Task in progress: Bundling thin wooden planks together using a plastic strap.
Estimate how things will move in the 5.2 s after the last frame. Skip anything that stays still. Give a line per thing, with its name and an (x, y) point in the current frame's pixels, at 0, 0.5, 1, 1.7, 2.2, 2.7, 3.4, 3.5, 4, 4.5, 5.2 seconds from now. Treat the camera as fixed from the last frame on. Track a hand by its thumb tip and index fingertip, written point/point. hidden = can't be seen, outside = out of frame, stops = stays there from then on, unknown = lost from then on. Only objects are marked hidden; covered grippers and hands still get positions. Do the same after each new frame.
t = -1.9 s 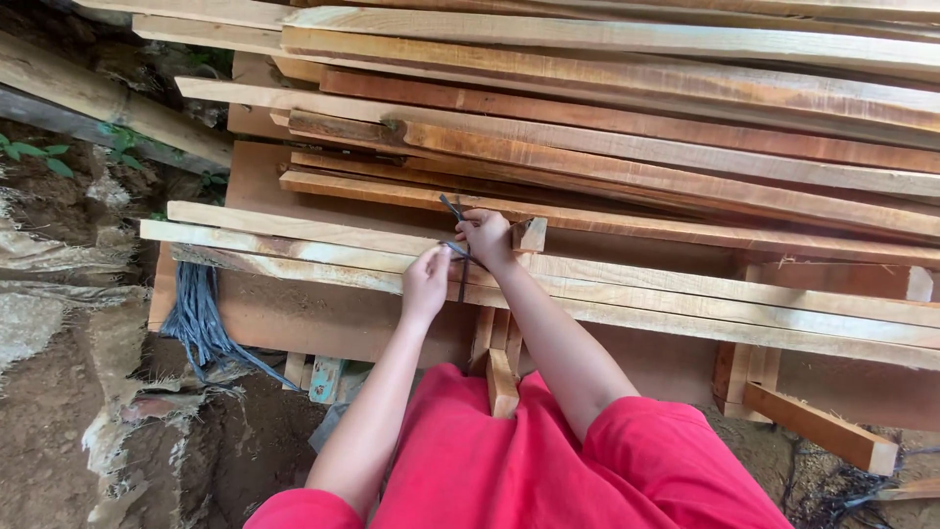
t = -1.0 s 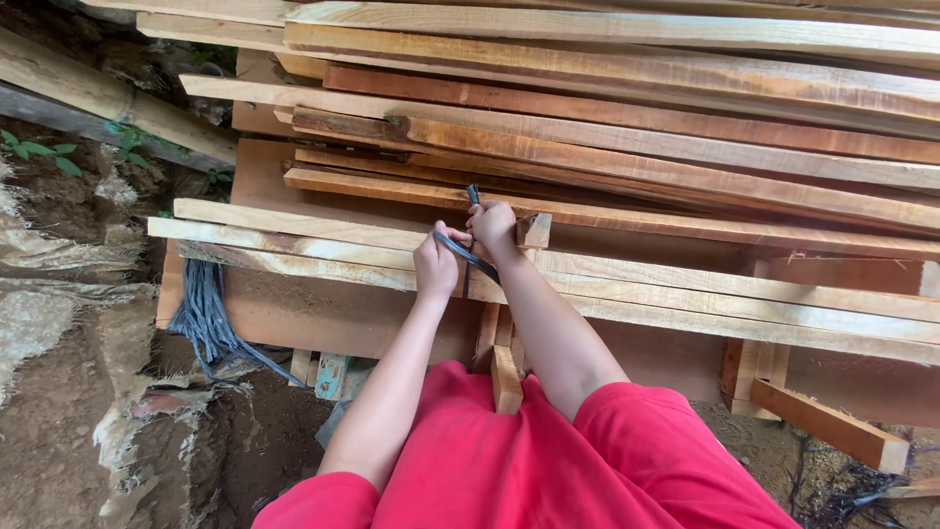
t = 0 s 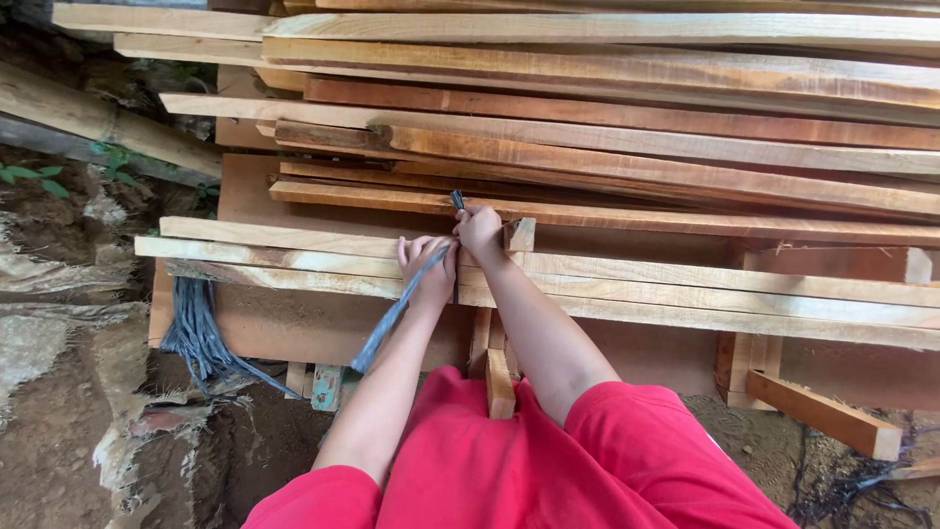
dark plastic strap: (449, 247) (451, 257) (456, 263) (461, 260) (466, 256) (466, 254) (454, 211) (458, 214) (462, 224) stops
left hand: (458, 243)/(456, 239) (460, 248)/(463, 244) (468, 251)/(469, 248) (466, 260)/(465, 268) (471, 268)/(466, 276) (469, 269)/(465, 276) (463, 195)/(454, 217) (462, 205)/(461, 220) (459, 237)/(455, 228) (455, 237)/(456, 234) (458, 239)/(459, 235)
right hand: (462, 213)/(457, 218) (464, 209)/(457, 212) (465, 202)/(456, 209) (472, 202)/(463, 210) (472, 197)/(469, 200) (459, 228)/(460, 232) (456, 231)/(454, 227) (459, 223)/(454, 227) (465, 215)/(460, 225) (465, 234)/(456, 220) (469, 235)/(462, 232)

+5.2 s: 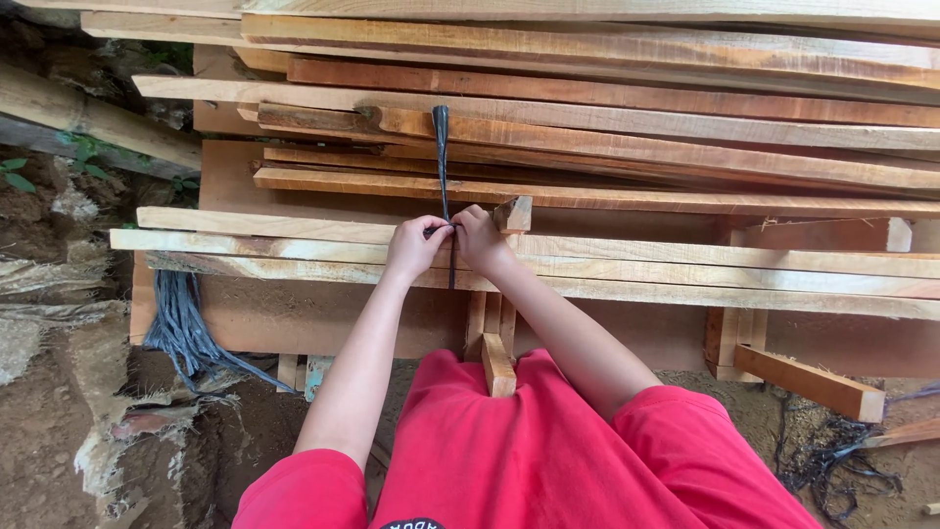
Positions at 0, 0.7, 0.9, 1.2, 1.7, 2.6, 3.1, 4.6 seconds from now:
left hand: (449, 231)/(450, 228) (448, 228)/(449, 226) (450, 229)/(449, 228) (446, 217)/(440, 214) (441, 228)/(444, 222) (444, 189)/(449, 203) (441, 189)/(454, 204) (457, 226)/(452, 226)
right hand: (460, 227)/(452, 224) (456, 235)/(460, 226) (463, 234)/(461, 229) (462, 231)/(462, 227) (458, 231)/(460, 230) (466, 257)/(471, 261) (474, 235)/(466, 238) (458, 199)/(449, 212)

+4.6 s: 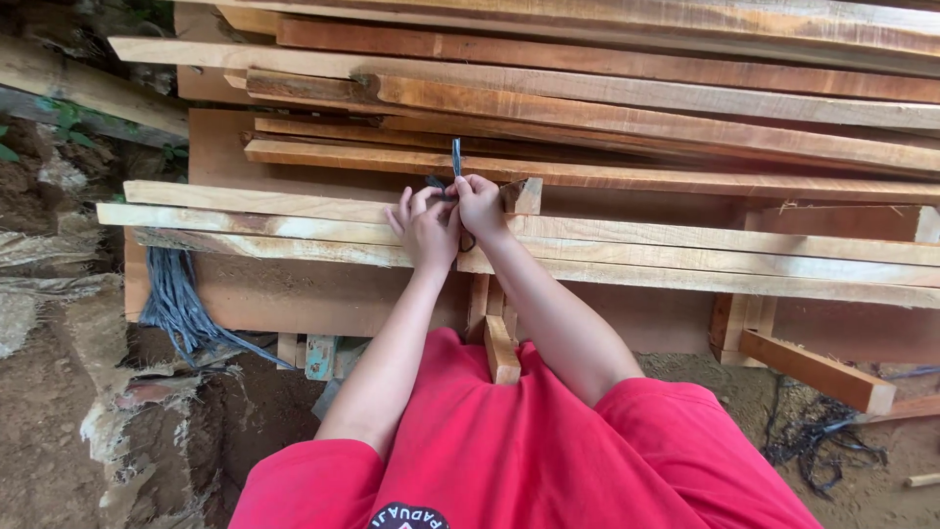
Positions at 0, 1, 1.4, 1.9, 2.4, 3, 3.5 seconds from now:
left hand: (462, 208)/(456, 207) (483, 268)/(454, 222) (474, 276)/(453, 223) (476, 281)/(449, 236) (450, 295)/(442, 261) (187, 314)/(182, 305) (198, 288)/(191, 284)
right hand: (462, 178)/(453, 193) (517, 277)/(530, 231) (527, 290)/(534, 236) (520, 287)/(528, 233) (512, 269)/(519, 238) (315, 276)/(326, 256) (196, 305)/(209, 296)

